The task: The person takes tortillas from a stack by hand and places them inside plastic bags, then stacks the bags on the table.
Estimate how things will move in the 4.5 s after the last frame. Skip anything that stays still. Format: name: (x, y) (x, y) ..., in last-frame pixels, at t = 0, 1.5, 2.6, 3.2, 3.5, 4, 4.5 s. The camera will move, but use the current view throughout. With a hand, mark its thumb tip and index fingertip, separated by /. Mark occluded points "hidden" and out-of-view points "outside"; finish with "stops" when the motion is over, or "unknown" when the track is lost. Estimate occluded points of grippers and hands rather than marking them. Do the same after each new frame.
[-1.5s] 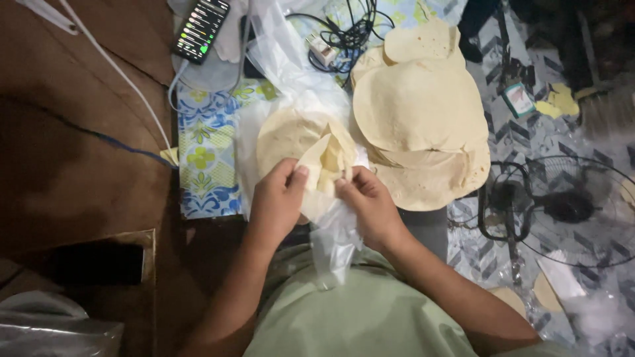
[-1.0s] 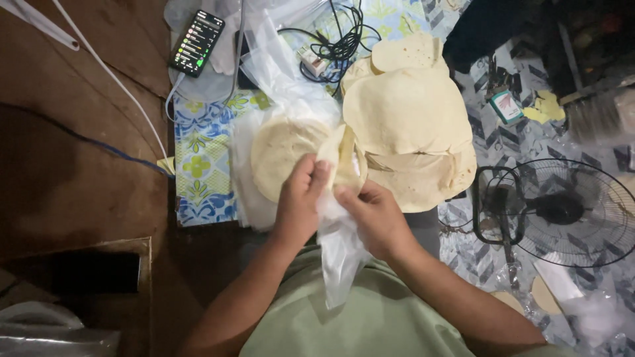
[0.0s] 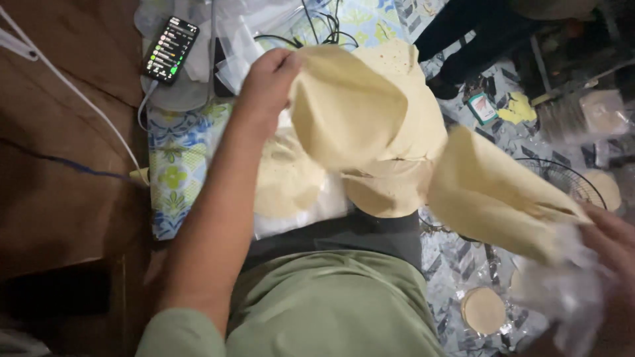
pale round tortilla: (347, 107) (341, 105) (341, 105) (341, 105) (341, 105) (342, 105) (309, 149)
pale round tortilla: (501, 198) (273, 169) stops
clear plastic bag: (561, 293) (350, 202) (290, 181) (272, 175) stops
left hand: (301, 62)/(309, 67) (235, 163)/(228, 150) (213, 169)/(230, 172) (222, 141)/(208, 148) (221, 144)/(211, 132) (303, 173)/(281, 142) (273, 167)/(270, 145)
right hand: (569, 233)/(556, 210) (352, 178)/(349, 174) (349, 127)/(319, 145) (318, 161)/(314, 142) (321, 166)/(310, 146) (343, 151)/(339, 129) (349, 122)/(341, 103)

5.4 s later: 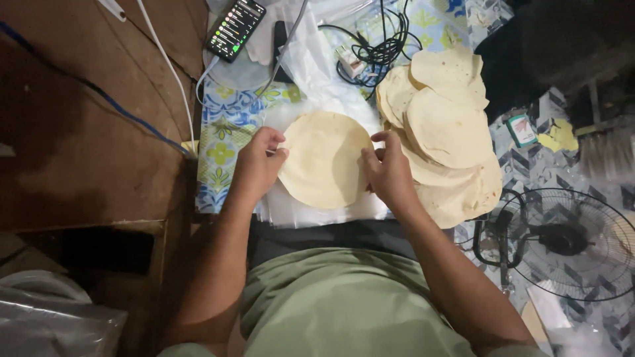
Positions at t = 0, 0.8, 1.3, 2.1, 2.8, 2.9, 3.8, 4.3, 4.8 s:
clear plastic bag: (322, 69) (344, 57) (401, 89) (351, 103) (312, 160) (313, 158) (331, 162) stops
clear plastic bag: hidden hidden hidden hidden hidden hidden (365, 158) (310, 232) (304, 236)
torn speckled tortilla: (446, 74) (446, 74) (446, 74) (446, 74) (446, 74) (446, 74) (446, 74) (455, 73) (517, 2)
left hand: (285, 154)/(282, 143) (337, 65)/(322, 22) (350, 92)/(324, 55) (283, 89)/(278, 76) (262, 142)/(251, 127) (263, 141)/(251, 128) (319, 146)/(324, 140) (324, 181)/(326, 167) (334, 194)/(330, 184)
right hand: (366, 152)/(374, 143) (363, 169)/(361, 166) (486, 98)/(481, 94) (414, 97)/(410, 102) (361, 155)/(355, 142) (364, 158)/(362, 145) (390, 189)/(389, 185) (496, 88)/(498, 111) (545, 10)/outside

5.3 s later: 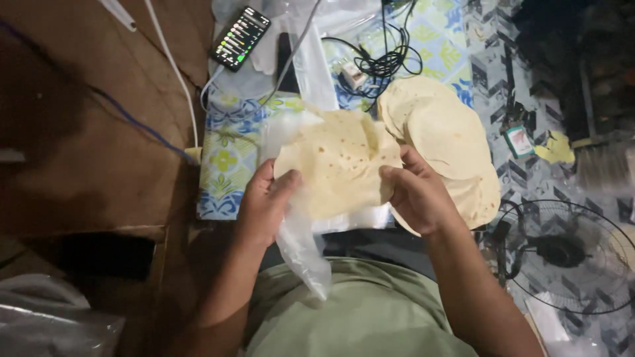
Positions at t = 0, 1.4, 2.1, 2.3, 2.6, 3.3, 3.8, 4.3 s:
torn speckled tortilla: (337, 164) (424, 22) stops
brown-speckled round tortilla: (446, 137) (446, 137) (446, 137) (446, 137) (446, 137) (447, 143) (451, 134) (528, 117)
left hand: (300, 176)/(296, 164) (330, 184)/(339, 183) (318, 191)/(327, 190) (331, 197)/(339, 197) (313, 190)/(323, 190) (321, 192)/(330, 191) stops
right hand: (391, 169)/(396, 158) (426, 170)/(432, 145) (391, 162)/(422, 131) (398, 150)/(424, 129) (421, 164)/(426, 137) (426, 167)/(427, 146) (461, 135)/(467, 124) (584, 104)/(582, 103)

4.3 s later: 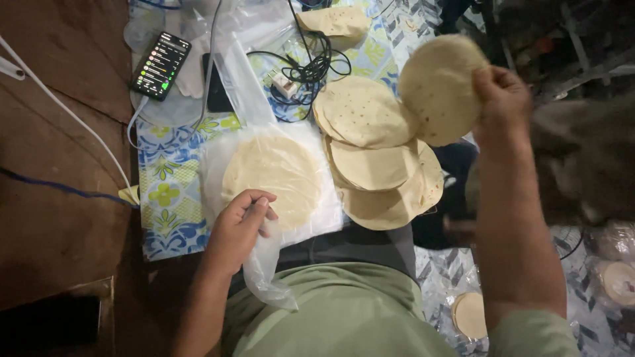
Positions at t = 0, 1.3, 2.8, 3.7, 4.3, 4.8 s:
clear plastic bag: (266, 268) (342, 247) (239, 263) (251, 240) (255, 202) (265, 188)
brown-speckled round tortilla: (443, 91) (387, 155) (262, 181) (270, 178) stops
left hand: (264, 204)/(275, 200) (361, 191)/(352, 160) (227, 192)/(216, 175) (206, 184)/(222, 191) (220, 163)/(218, 161) (236, 145)/(208, 134)
right hand: (482, 71)/(482, 71) (399, 155)/(415, 150) (304, 173)/(312, 153) (277, 227)/(276, 209) (304, 165)/(319, 139) (318, 178)/(301, 159)

